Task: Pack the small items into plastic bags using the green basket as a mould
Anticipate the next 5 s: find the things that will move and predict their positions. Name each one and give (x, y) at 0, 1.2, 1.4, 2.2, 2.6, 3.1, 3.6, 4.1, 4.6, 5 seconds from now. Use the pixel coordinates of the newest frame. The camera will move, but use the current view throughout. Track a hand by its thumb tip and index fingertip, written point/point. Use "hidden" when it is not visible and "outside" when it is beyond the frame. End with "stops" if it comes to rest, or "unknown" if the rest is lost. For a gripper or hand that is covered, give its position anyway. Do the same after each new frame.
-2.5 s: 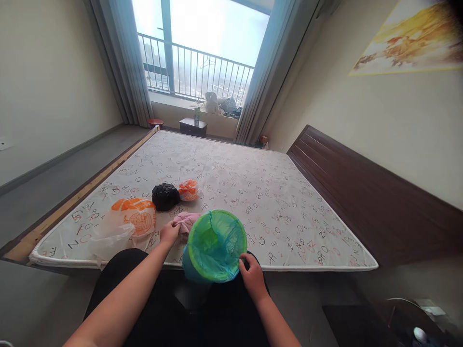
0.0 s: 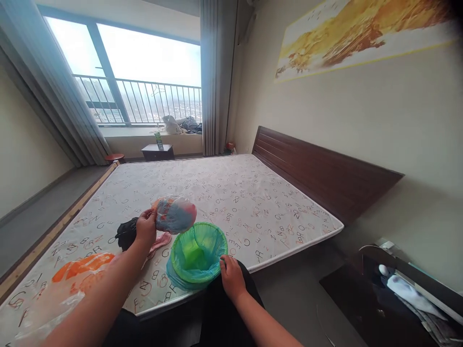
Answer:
green plastic basket: (199, 254) (200, 254) (201, 261) (210, 261) (205, 262) (204, 259) (204, 259) (203, 262) (202, 260) (201, 259)
blue drawstring plastic bag: (197, 262) (202, 265) (201, 271) (203, 269) (200, 270) (199, 266) (200, 266) (200, 268) (200, 267) (198, 264)
small filled orange-and-white bag: (174, 214) (203, 256) (199, 261) (202, 261) (199, 263) (197, 262) (197, 262) (198, 264) (196, 262) (195, 261)
left hand: (157, 212)/(155, 213) (204, 251)/(204, 248) (179, 246)/(180, 243) (170, 250)/(169, 252) (161, 250)/(162, 244) (161, 252)/(160, 244) (171, 256)/(170, 255) (169, 258)/(181, 259) (170, 254)/(180, 245) (170, 253)/(180, 245)
right hand: (222, 262)/(219, 260) (221, 264)/(220, 260) (223, 265)/(222, 266) (231, 263)/(231, 262) (228, 263)/(227, 261) (229, 263)/(225, 260) (229, 266)/(225, 262) (226, 267)/(223, 263) (225, 267)/(222, 261) (225, 267)/(225, 256)

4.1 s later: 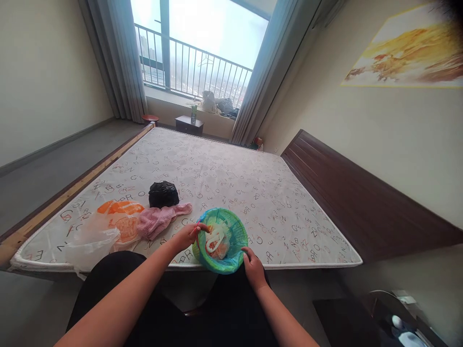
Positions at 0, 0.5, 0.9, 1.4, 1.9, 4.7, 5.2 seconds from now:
left hand: (204, 227)/(210, 232) (204, 224)/(209, 218) (204, 224)/(209, 219) (204, 226)/(209, 225) (204, 228)/(209, 228) unknown
right hand: (245, 253)/(241, 249) (244, 253)/(240, 247) (244, 253)/(243, 244) (244, 253)/(244, 245) (243, 253)/(239, 252) (236, 239)/(236, 240) (233, 239)/(232, 242)

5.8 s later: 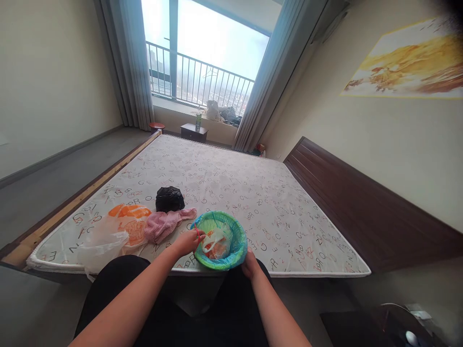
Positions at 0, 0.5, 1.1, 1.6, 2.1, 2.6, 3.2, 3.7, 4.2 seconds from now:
left hand: (205, 236)/(205, 237) (204, 237)/(205, 237) (204, 237)/(205, 238) (205, 237)/(205, 238) (205, 236)/(207, 231) (204, 231)/(205, 223) stops

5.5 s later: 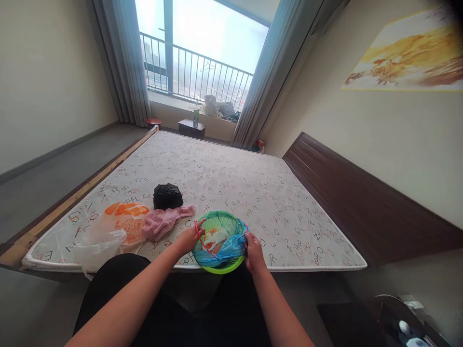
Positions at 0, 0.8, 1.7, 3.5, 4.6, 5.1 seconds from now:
blue drawstring plastic bag: (223, 248) (222, 248) (223, 249) (218, 239) (221, 238) (218, 240)
left hand: (204, 229)/(206, 220) (205, 231)/(207, 222) (205, 237)/(208, 230) unknown
right hand: (244, 232)/(244, 238) (241, 232)/(241, 239) (265, 223)/(261, 226) (237, 243)/(243, 250) (264, 225)/(265, 224) (246, 232)/(245, 233)

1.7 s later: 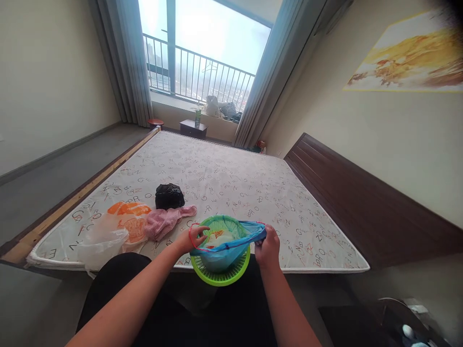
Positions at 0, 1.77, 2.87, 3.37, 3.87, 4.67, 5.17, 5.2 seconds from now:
blue drawstring plastic bag: (224, 249) (219, 239) (223, 238) (219, 240) (215, 240) (222, 241) (219, 244) (219, 244)
right hand: (267, 224)/(263, 227) (239, 243)/(245, 250) (266, 226)/(267, 224) (247, 232)/(247, 234) (244, 249)/(245, 244) (242, 230)/(239, 227) (248, 227)/(244, 228) (251, 225)/(248, 226)

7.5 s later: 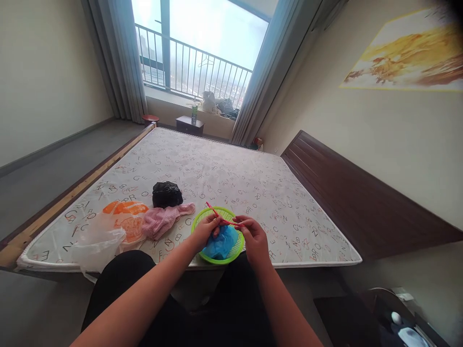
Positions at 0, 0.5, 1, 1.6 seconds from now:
left hand: (224, 217)/(222, 221) (219, 217)/(217, 220) (226, 225)/(226, 229) (231, 233)/(231, 237)
right hand: (241, 225)/(239, 226) (232, 237)/(228, 226) (224, 233)/(227, 227) (231, 220)/(224, 222)

